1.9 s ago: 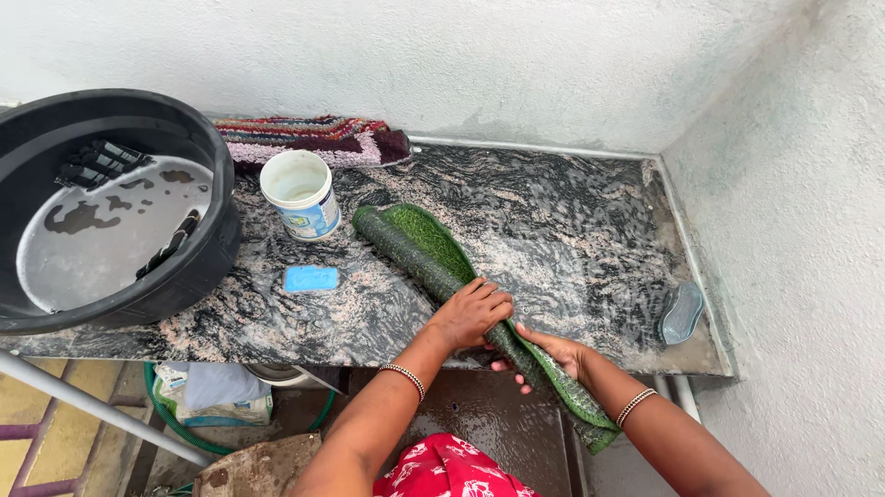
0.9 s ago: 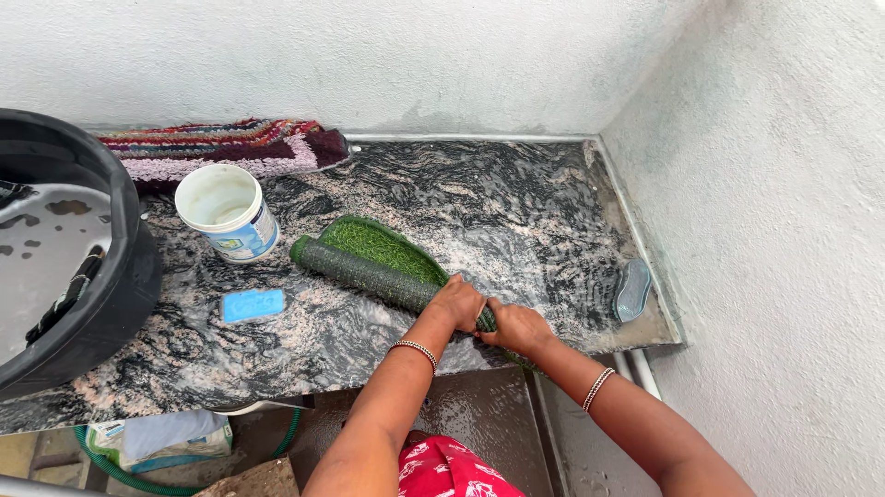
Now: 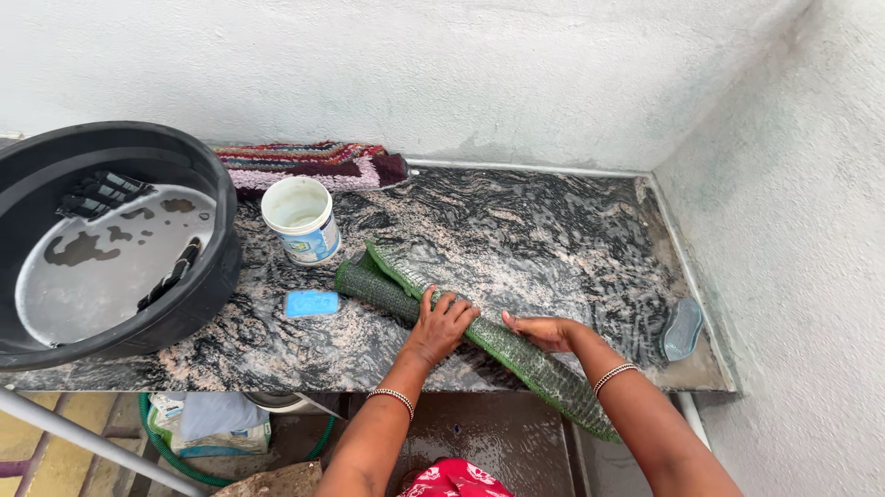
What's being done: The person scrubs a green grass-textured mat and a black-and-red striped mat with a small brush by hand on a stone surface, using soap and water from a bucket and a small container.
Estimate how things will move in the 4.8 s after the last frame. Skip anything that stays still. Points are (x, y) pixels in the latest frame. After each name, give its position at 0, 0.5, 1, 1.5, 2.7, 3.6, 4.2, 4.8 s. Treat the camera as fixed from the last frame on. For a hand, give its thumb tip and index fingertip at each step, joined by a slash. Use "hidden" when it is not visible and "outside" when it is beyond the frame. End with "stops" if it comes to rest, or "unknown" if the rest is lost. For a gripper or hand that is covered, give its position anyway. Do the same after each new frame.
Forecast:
green artificial grass mat: (470, 329) (461, 305) (472, 303) (464, 298) (480, 312) (518, 302) (528, 321) (496, 313)
left hand: (456, 335)/(476, 311) (455, 310)/(461, 291) (466, 318)/(456, 297) (424, 323)/(418, 271) (332, 264)/(336, 268) (505, 262)/(494, 253) (520, 270)/(497, 287) (409, 203)/(411, 223)
right hand: (504, 315)/(510, 321) (471, 331)/(497, 308) (470, 323)/(491, 289) (473, 321)/(490, 283) (439, 324)/(437, 279) (445, 308)/(441, 297) (445, 298)/(449, 277) (434, 315)/(438, 276)

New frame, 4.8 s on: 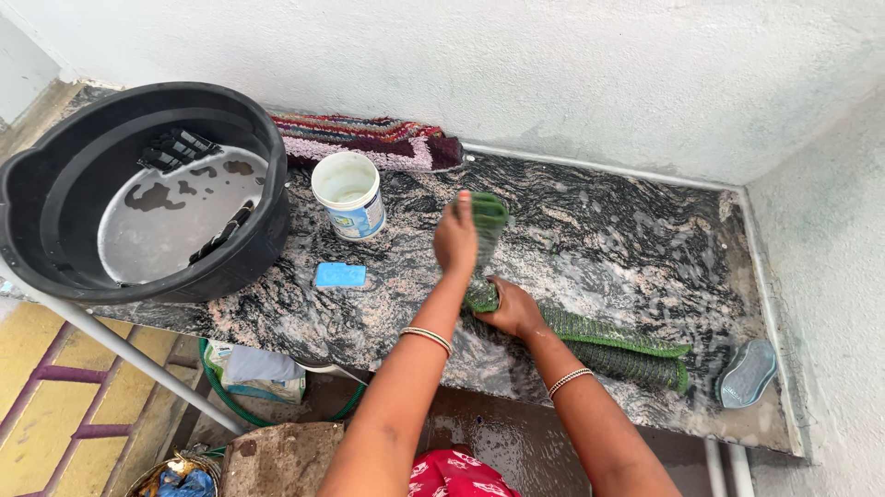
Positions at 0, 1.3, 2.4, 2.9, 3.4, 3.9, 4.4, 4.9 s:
green artificial grass mat: (542, 323) (507, 137) (415, 108) stops
black, red and yellow striped mat: (177, 149) (177, 149) (245, 227) (197, 149) (225, 178) (256, 182) (217, 129) (339, 50)
left hand: (465, 198)/(465, 218) (398, 113)/(407, 81) (214, 222)/(225, 224) (138, 147)/(125, 146) (238, 215)/(213, 207) (233, 203)/(231, 202) (96, 114)/(87, 102) (218, 121)/(218, 109)
right hand: (476, 317)/(486, 276) (547, 164)/(555, 151) (251, 243)/(235, 240) (199, 121)/(220, 111) (227, 179)/(237, 147) (281, 203)/(248, 158) (230, 92)/(261, 64) outside

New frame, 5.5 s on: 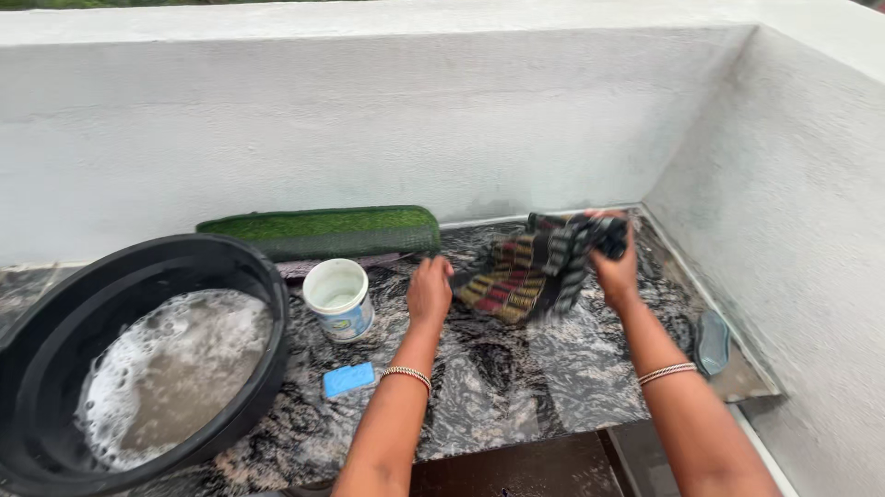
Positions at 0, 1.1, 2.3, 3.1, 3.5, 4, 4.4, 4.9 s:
black, red and yellow striped mat: (532, 269) (536, 304) (514, 332) (510, 317) stops
blue soap bar: (350, 380) (350, 380) (350, 380) (350, 380) (329, 384) (331, 382) (450, 339) (470, 348)
left hand: (442, 273)/(446, 269) (498, 341)/(494, 338) (402, 348)/(394, 333) (428, 357)/(413, 334) (425, 354)/(409, 331) (424, 351)/(410, 329) (415, 353)/(406, 333) (413, 356)/(405, 334)
right hand: (582, 250)/(599, 219) (530, 364)/(537, 358) (642, 357)/(651, 341) (545, 334)/(568, 317) (339, 390)/(317, 369) (333, 400)/(324, 371) (450, 349)/(453, 328) (531, 325)/(554, 309)

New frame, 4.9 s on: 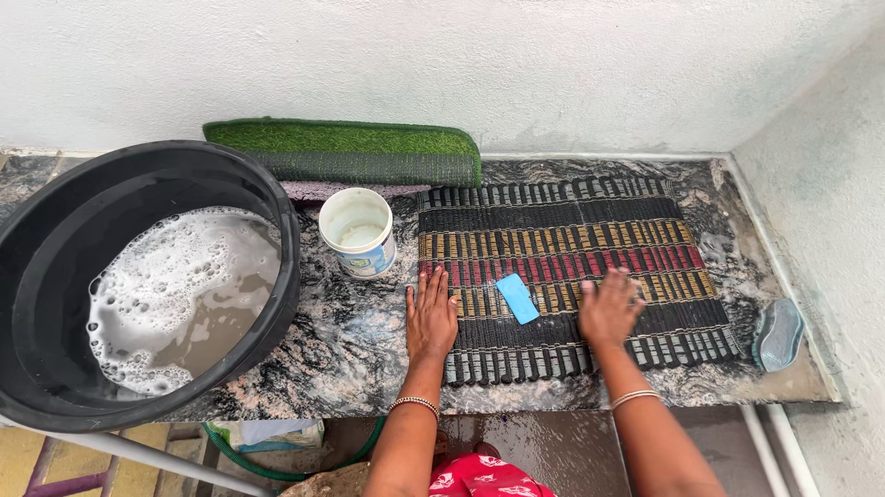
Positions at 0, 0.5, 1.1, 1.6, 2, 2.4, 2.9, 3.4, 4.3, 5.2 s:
blue soap bar: (517, 298) (581, 278) (612, 313) (612, 313) (527, 295) (581, 296) (587, 298) (557, 290) hidden (488, 188)
left hand: (452, 298)/(445, 271) (453, 300)/(446, 274) (450, 296)/(443, 275) (453, 304)/(443, 277) (453, 301)/(442, 277) (447, 301)/(438, 276) (449, 301)/(435, 274) (438, 275)/(429, 266) (431, 266)/(418, 245) (430, 272)/(422, 251)
right hand: (588, 281)/(618, 265) (575, 278)/(591, 258) (489, 338)/(501, 311) (655, 312)/(675, 293) (522, 299)/(561, 282) (528, 280)/(522, 259) (540, 300)/(551, 274) (548, 295)/(566, 276) (417, 209)/(411, 188) (425, 216)/(420, 196)

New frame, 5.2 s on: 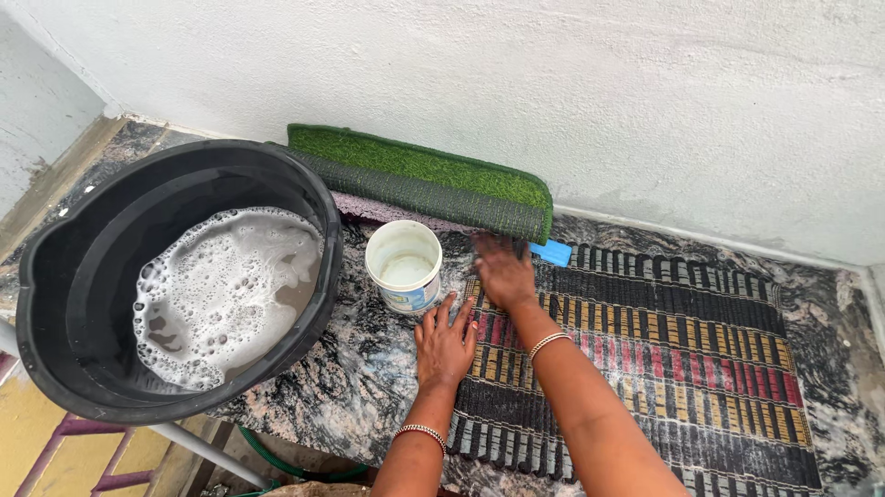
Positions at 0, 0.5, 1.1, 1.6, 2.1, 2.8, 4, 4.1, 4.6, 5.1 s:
blue soap bar: (550, 251) (550, 251) (577, 269) (598, 283) (736, 353) hidden (712, 452) (769, 465) (715, 472) (777, 436)
left hand: (472, 326)/(469, 299) (474, 326)/(472, 298) (474, 327)/(470, 298) (475, 330)/(474, 301) (476, 329)/(475, 301) (476, 329)/(473, 301) (484, 332)/(480, 305) (501, 336)/(490, 308) (527, 354)/(512, 314) (528, 349)/(513, 310)
right hand: (480, 261)/(479, 237) (651, 267)/(678, 254) (539, 257)/(546, 250) (599, 286)/(607, 258) (622, 310)/(649, 307) (720, 316)/(737, 300) (694, 442)/(718, 429) (743, 445)/(781, 442) (581, 414)/(591, 383) (757, 416)/(806, 427)

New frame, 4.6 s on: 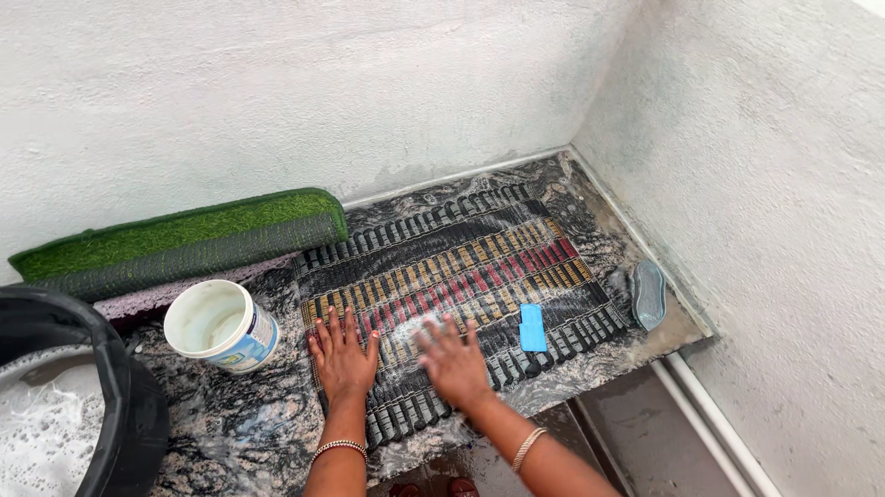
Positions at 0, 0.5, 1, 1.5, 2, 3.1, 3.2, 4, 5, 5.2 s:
blue soap bar: (532, 329) (565, 279) (541, 269) (516, 259) (489, 248) (430, 229) (438, 227) (526, 207) (544, 286) (421, 338)
left hand: (373, 332)/(345, 309) (370, 328)/(344, 305) (369, 332)/(344, 309) (370, 333)/(345, 308) (368, 331)/(343, 307) (367, 332)/(343, 308) (367, 332)/(343, 308) (368, 330)/(344, 304) (362, 365)/(337, 341) (348, 368)/(330, 345)
right hand: (429, 351)/(430, 323) (551, 273)/(580, 261) (430, 280)/(417, 256) (499, 264)/(518, 253) (441, 244)/(442, 230) (423, 233)/(434, 210) (407, 245)/(414, 221) (524, 214)/(533, 197) (528, 287)/(550, 267) (421, 349)/(430, 322)

